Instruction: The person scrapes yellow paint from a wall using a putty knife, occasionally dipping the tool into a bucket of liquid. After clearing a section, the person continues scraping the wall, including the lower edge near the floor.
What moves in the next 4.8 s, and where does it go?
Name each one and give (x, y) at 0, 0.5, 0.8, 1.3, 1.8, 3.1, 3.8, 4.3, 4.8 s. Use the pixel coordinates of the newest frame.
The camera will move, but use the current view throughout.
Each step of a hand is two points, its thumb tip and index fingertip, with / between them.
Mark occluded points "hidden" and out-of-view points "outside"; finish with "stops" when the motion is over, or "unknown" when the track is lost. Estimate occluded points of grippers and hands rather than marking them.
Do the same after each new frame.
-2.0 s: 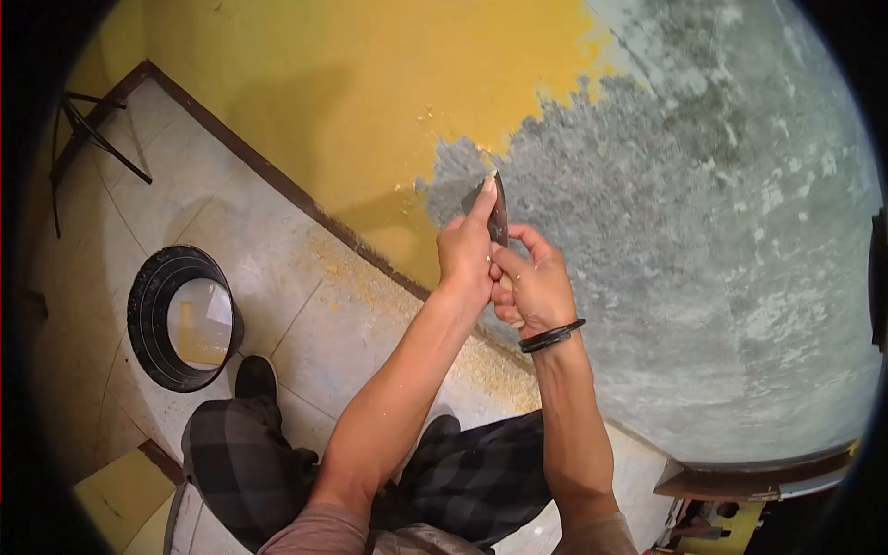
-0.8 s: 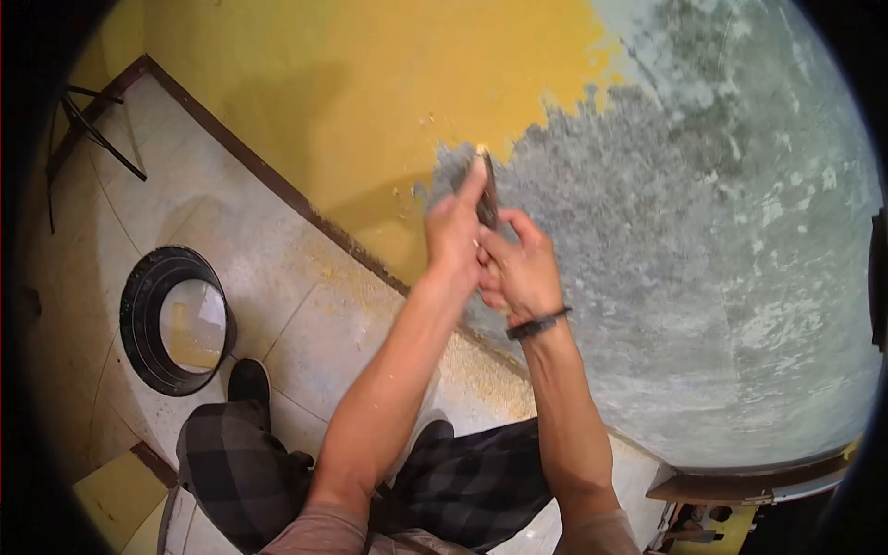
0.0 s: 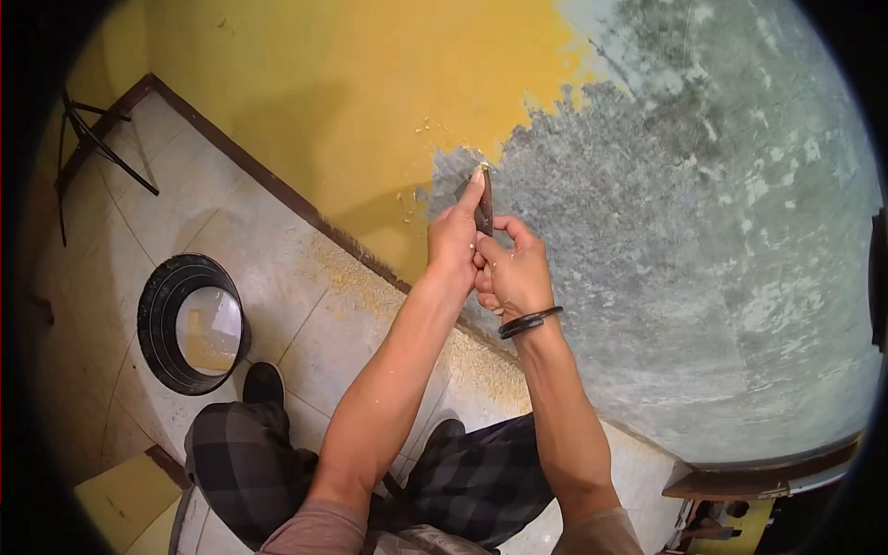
putty knife with wooden handle: (486, 219) (467, 206) (458, 198) (455, 222) (504, 227) (499, 222) (500, 213) (503, 215) (488, 198)
left hand: (476, 170)/(478, 210) (457, 163)/(461, 201) (451, 162)/(461, 195) (447, 183)/(463, 217) (503, 189)/(507, 219) (491, 171)/(490, 210) (495, 175)/(494, 207) (497, 162)/(502, 204) (490, 156)/(498, 192)
right hand: (476, 236)/(480, 229) (460, 223)/(464, 218) (451, 216)/(454, 209) (453, 247)/(452, 224) (505, 253)/(506, 227) (493, 244)/(498, 226) (491, 234)/(496, 217) (495, 234)/(499, 222) (482, 224)/(489, 208)

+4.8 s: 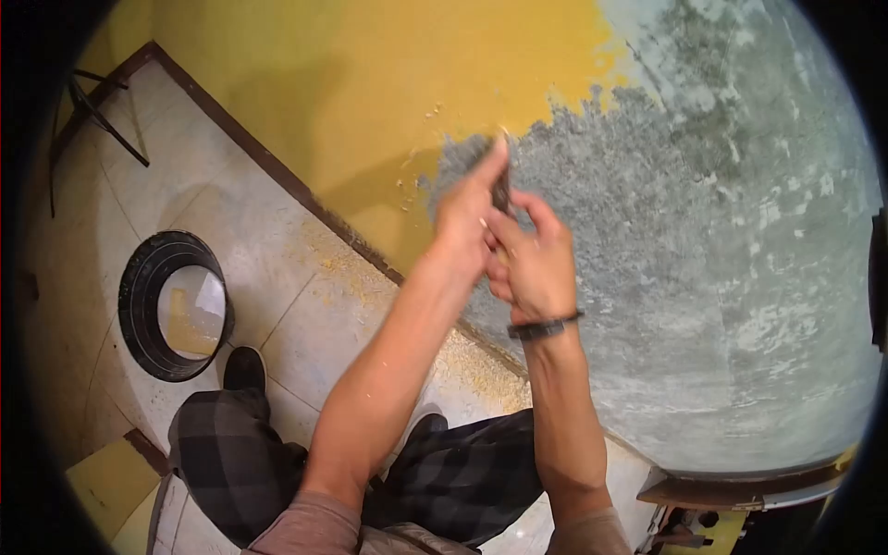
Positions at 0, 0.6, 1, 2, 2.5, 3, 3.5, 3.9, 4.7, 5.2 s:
putty knife with wooden handle: (501, 194) (479, 242) (604, 228) (555, 105) (382, 260) (187, 290) (214, 266) (244, 241) (538, 236) (611, 200)
left hand: (506, 150)/(510, 188) (473, 226)/(496, 255) (509, 317)/(500, 329) (563, 125)/(556, 85) (311, 248)/(298, 233) (153, 309)/(162, 308) (143, 314)/(157, 314) (155, 244)/(170, 237) (511, 279)/(521, 225) (598, 194)/(604, 153)
right hand: (495, 221)/(502, 204) (476, 268)/(477, 244) (621, 283)/(616, 246) (576, 147)/(569, 124) (390, 289)/(394, 275) (188, 329)/(193, 308) (182, 326)/(187, 315) (271, 264)/(272, 243) (555, 281)/(561, 261) (623, 245)/(623, 202)

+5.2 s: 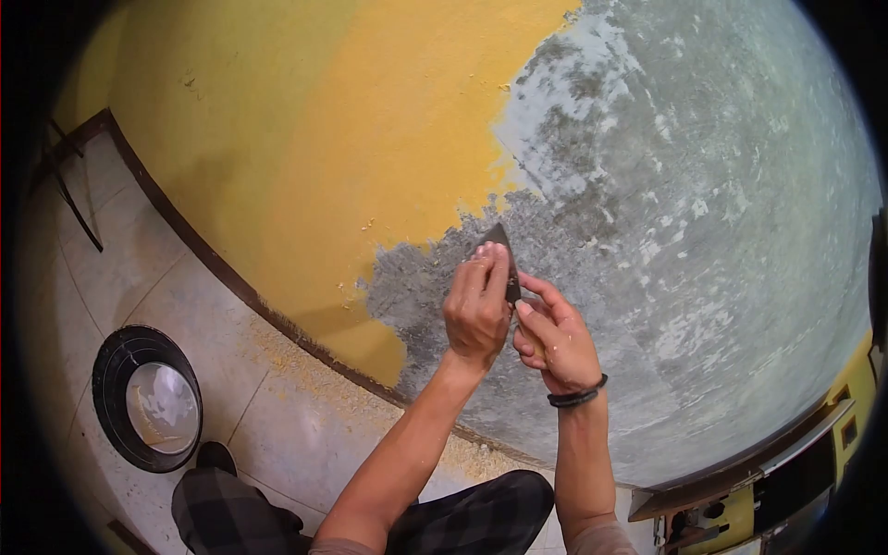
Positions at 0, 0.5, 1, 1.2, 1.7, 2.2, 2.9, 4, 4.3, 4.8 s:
putty knife with wooden handle: (511, 280) (524, 265) (511, 250) (525, 273) (497, 248) (530, 274) (515, 252) (520, 280) (526, 283) (516, 268)
left hand: (501, 278)/(501, 247) (511, 251)/(510, 229) (504, 245)/(499, 217) (510, 254)/(509, 232) (499, 239)/(494, 220) (517, 259)/(515, 235) (511, 246)/(506, 220) (509, 288)/(513, 248) (563, 292)/(510, 255) (565, 272)/(514, 235)
right hand: (523, 312)/(520, 280) (530, 286)/(526, 264) (518, 276)/(516, 262) (526, 308)/(533, 284) (505, 271)/(508, 247) (537, 295)/(541, 270) (524, 281)/(530, 254) (531, 308)/(518, 277) (545, 308)/(522, 275) (529, 281)/(510, 254)

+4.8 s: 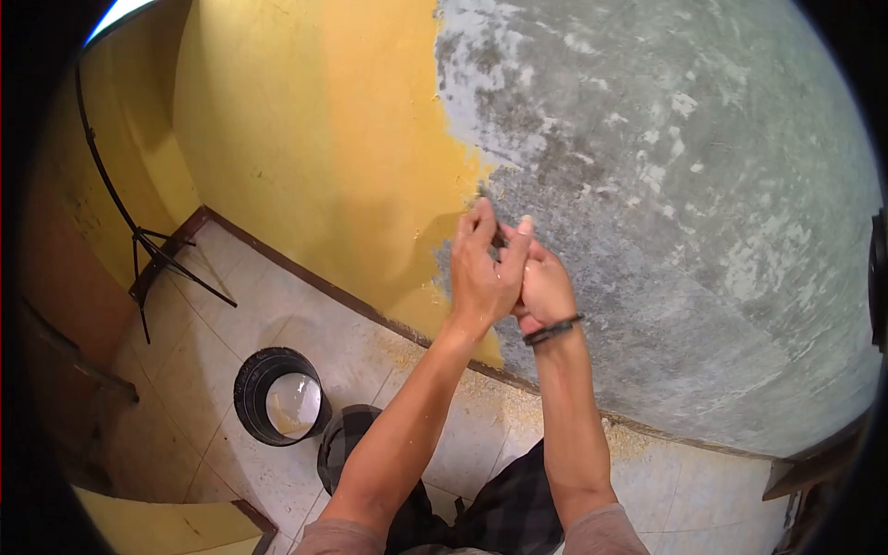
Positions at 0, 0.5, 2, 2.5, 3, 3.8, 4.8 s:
putty knife with wooden handle: (498, 239) (513, 241) (501, 270) (485, 234) (493, 251) (483, 226) (518, 222)
left hand: (534, 230)/(493, 210) (533, 236)/(513, 224) (519, 225)/(497, 225) (518, 235)/(489, 230) (532, 238)/(495, 225) (499, 226)/(480, 214) (529, 208)/(508, 178)
right hand: (514, 246)/(499, 227) (520, 256)/(507, 232) (501, 253)/(491, 242) (491, 251)/(478, 240) (494, 255)/(485, 243) (489, 254)/(475, 238) (532, 220)/(519, 203)

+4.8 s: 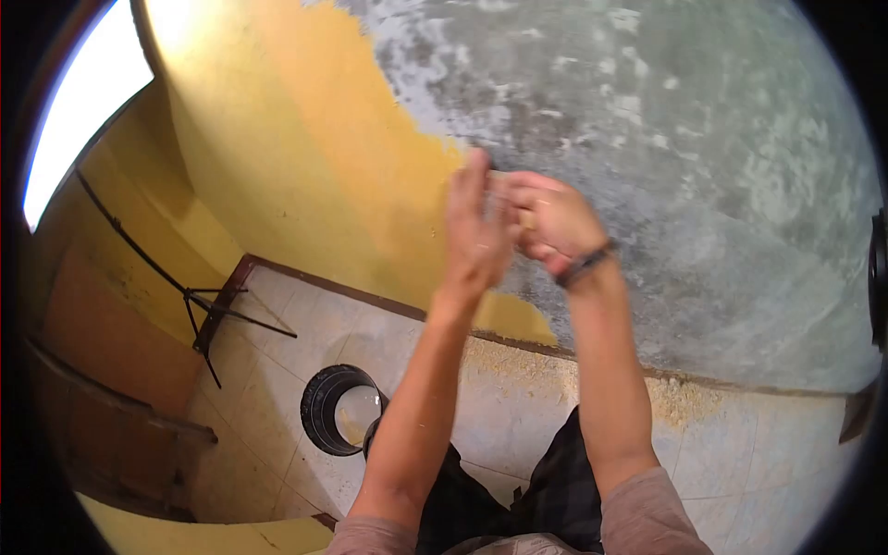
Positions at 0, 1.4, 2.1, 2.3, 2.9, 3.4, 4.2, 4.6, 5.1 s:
putty knife with wooden handle: (499, 197) hidden (377, 357) (471, 274) (528, 373) (555, 274) (564, 334) (549, 341) (537, 362)
left hand: (501, 180)/(481, 157) (335, 415)/(334, 415) (347, 396)/(346, 391) (349, 354)/(342, 346) (435, 363)/(428, 351) (461, 347)/(449, 344) (493, 367)/(483, 357) (527, 458)/(514, 458) (496, 514)/(487, 506)
right hand: (509, 191)/(499, 177) (348, 407)/(353, 407) (398, 365)/(406, 360) (472, 305)/(486, 310) (524, 382)/(526, 387) (560, 281)/(560, 275) (582, 342)/(581, 344) (564, 337)/(563, 344) (560, 354)/(556, 362)

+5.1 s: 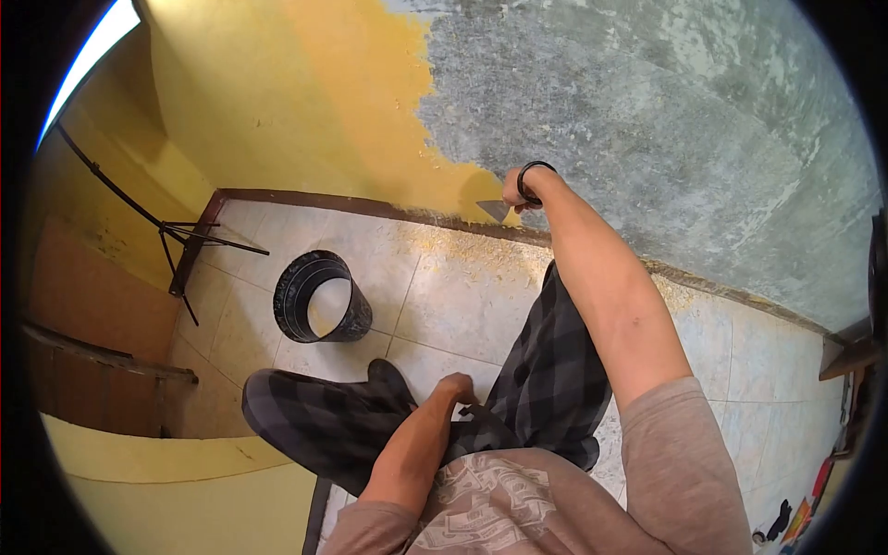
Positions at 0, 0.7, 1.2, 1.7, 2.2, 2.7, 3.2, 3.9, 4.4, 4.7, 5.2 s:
putty knife with wooden handle: (498, 208) (493, 184) (480, 199) (488, 160) (522, 174) (509, 179) (501, 182) (499, 186) stops
left hand: (475, 403)/(465, 396) (518, 413)/(517, 415) (543, 408)/(540, 414) (532, 366)/(524, 371) (514, 192)/(511, 189) (504, 181)/(496, 173) (499, 187)/(493, 177) (488, 184)/(491, 180) (489, 179)/(488, 180) stops
right hand: (519, 199)/(517, 209) (517, 177)/(512, 180) (494, 188)/(491, 189) (509, 164)/(498, 163) (539, 185)/(524, 177) (517, 187)/(510, 177) (507, 190)/(504, 181) (503, 193)/(500, 185) stops

